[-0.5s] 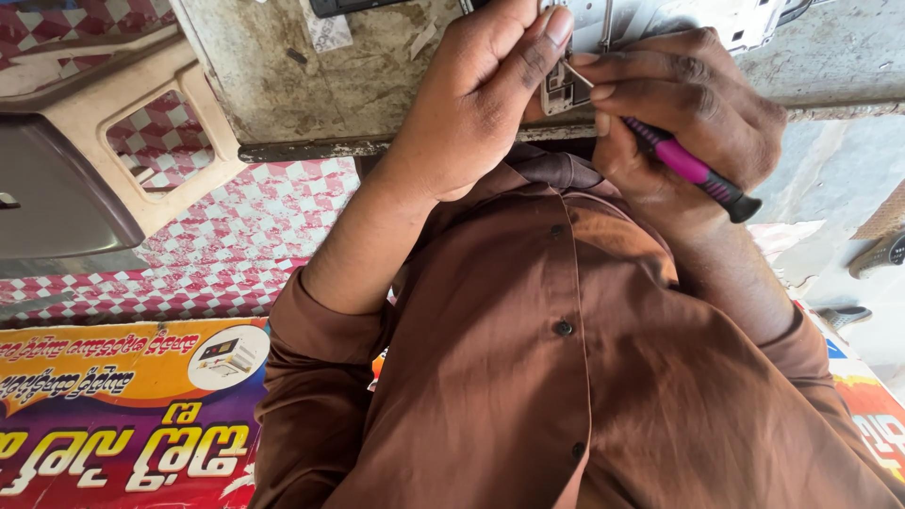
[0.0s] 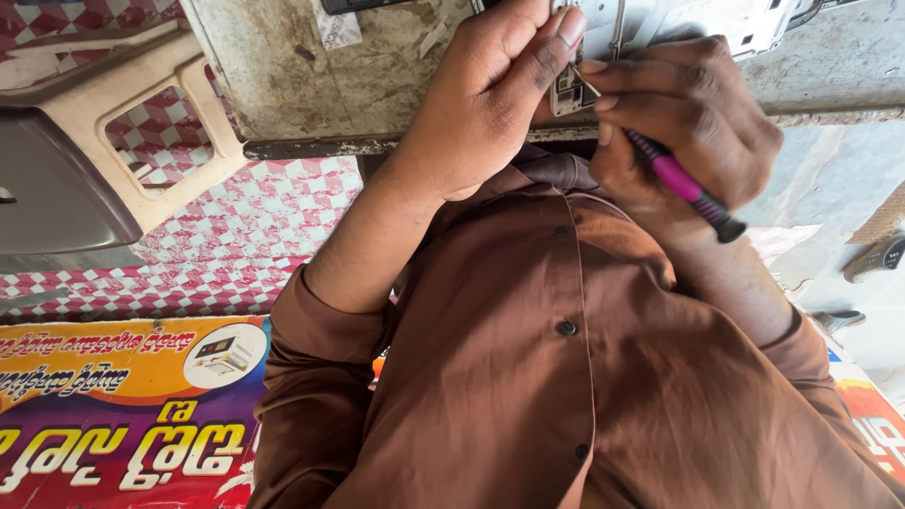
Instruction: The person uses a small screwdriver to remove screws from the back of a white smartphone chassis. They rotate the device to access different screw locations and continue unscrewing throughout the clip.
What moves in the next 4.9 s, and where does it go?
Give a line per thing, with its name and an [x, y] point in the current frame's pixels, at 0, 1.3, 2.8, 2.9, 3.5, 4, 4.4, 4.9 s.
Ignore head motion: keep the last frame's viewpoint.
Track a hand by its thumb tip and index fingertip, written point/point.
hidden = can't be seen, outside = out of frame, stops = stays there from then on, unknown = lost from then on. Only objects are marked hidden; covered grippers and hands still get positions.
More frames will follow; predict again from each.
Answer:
white smartphone chassis: [595, 28] [551, 4] [548, 18] stops
small magenta and black screwdriver: [662, 160] [626, 173] [646, 169] [647, 170] [648, 158] [652, 161] [644, 158] [634, 162]
left hand: [576, 29]/[551, 65] [510, 12]/outside [514, 26]/outside [514, 25]/outside [522, 12]/[542, 10] [518, 21]/outside [520, 7]/[542, 15] [521, 16]/[540, 9]
right hand: [595, 95]/[610, 101] [566, 120]/[577, 118] [583, 112]/[591, 125] [583, 111]/[592, 126] [571, 101]/[585, 113] [569, 112]/[589, 115] [573, 102]/[581, 104] [557, 111]/[576, 111]

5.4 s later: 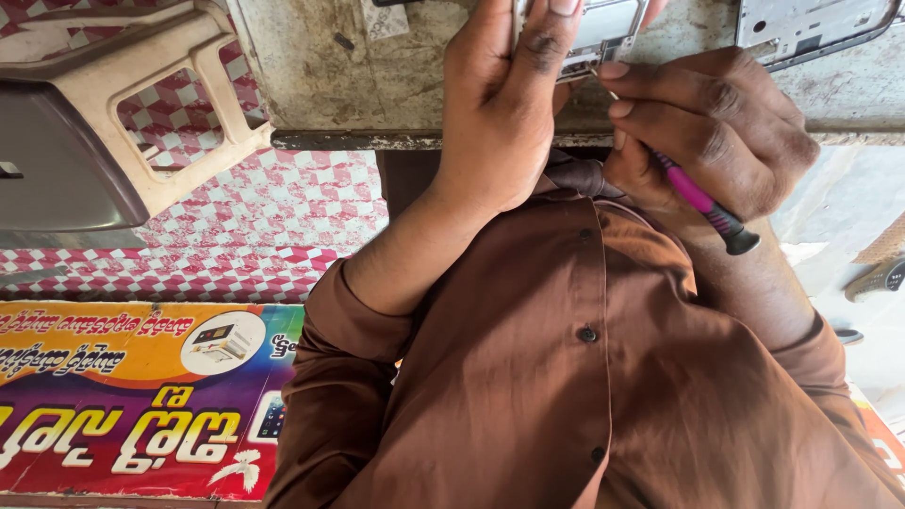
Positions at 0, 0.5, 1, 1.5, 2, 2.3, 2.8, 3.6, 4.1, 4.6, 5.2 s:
small magenta and black screwdriver: [670, 170] [688, 164] [683, 171] [685, 175] [694, 163] stops
left hand: [568, 8]/[579, 9] [571, 21]/[578, 16] [567, 21]/[578, 11] [569, 22]/[576, 20] [567, 16]/[573, 23] [567, 15]/[573, 24] [567, 16]/[575, 38] [565, 12]/[574, 10] [556, 13]/outside [560, 14]/outside [554, 10]/outside
right hand: [603, 96]/[624, 114] [616, 105]/[626, 113] [614, 106]/[621, 109] [611, 111]/[631, 114] [622, 119]/[635, 108] [623, 116]/[635, 100] [625, 106]/[638, 103] [624, 108]/[634, 107] [620, 111]/[631, 101] [620, 116]/[632, 101] [626, 99]/[634, 101]

